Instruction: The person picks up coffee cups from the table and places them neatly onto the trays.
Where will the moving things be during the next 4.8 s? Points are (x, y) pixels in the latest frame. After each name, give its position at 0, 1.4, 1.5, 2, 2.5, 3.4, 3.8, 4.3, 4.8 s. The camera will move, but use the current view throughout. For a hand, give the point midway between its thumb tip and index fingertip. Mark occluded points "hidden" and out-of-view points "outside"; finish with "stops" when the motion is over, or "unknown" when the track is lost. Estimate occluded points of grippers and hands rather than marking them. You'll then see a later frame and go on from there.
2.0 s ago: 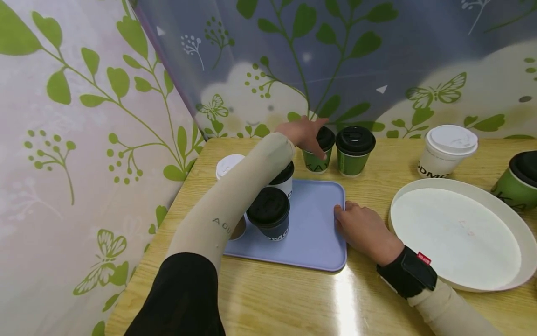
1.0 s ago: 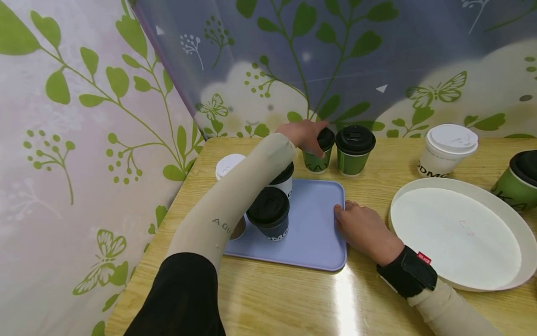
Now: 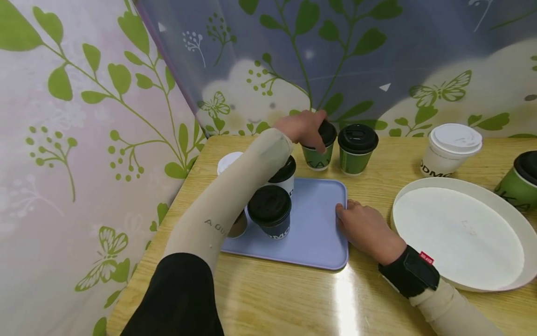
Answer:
green coffee cup with black lid: (320, 147) (321, 158) (321, 160) (326, 173) (324, 176) (325, 179) (324, 178) (330, 181) (330, 181)
left hand: (324, 136) (325, 149) (327, 152) (332, 164) (330, 167) (329, 170) (333, 166) (349, 141) (353, 134)

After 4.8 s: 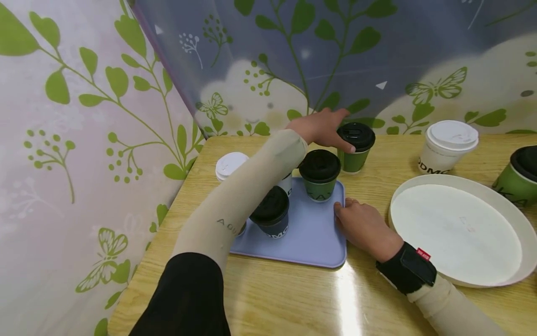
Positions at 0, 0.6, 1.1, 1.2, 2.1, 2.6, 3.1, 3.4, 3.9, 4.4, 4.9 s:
green coffee cup with black lid: (355, 147) (356, 150) (357, 151) (357, 151) (364, 134) (365, 117) (348, 140) (330, 168) (322, 191) (324, 205) (324, 214)
left hand: (350, 133) (368, 138) (366, 143) (366, 143) (372, 125) (367, 109) (348, 135) (334, 161) (326, 183) (327, 195) (327, 204)

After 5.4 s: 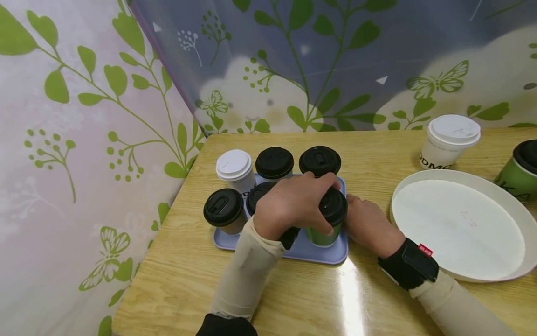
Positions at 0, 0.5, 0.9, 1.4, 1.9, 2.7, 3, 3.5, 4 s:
left hand: (330, 207) (329, 207) (328, 205) (328, 204) (329, 207) (327, 209) (326, 208) (328, 203) (346, 195)
right hand: (338, 212) (337, 211) (337, 212) (336, 211) (337, 213) (336, 214) (336, 214) (342, 206) (367, 205)

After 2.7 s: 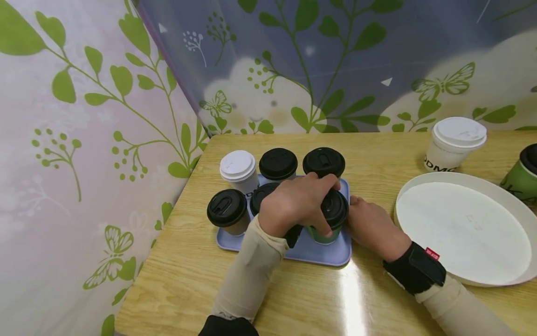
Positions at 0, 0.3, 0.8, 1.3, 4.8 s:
left hand: (331, 210) (330, 209) (332, 205) (350, 197) (397, 211)
right hand: (339, 215) (340, 215) (345, 207) (371, 207) unknown

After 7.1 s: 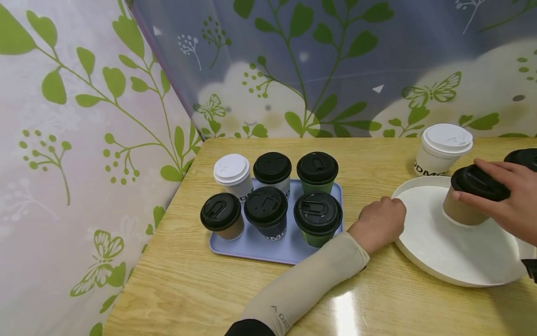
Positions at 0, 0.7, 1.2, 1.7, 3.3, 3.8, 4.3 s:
left hand: (390, 215) (390, 214) (389, 214) (389, 214) (392, 229) stops
right hand: (456, 172) (453, 167) (456, 166) (455, 165) (424, 128) unknown

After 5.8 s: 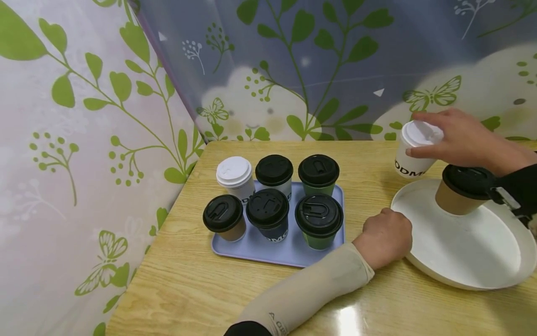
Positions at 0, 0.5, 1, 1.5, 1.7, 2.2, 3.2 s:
white coffee cup with white lid: (418, 149) (418, 158) (421, 163) (423, 165) (422, 168) (425, 178) (421, 190)
right hand: (404, 136) (404, 145) (405, 149) (407, 152) (406, 156) (408, 166) (404, 179)

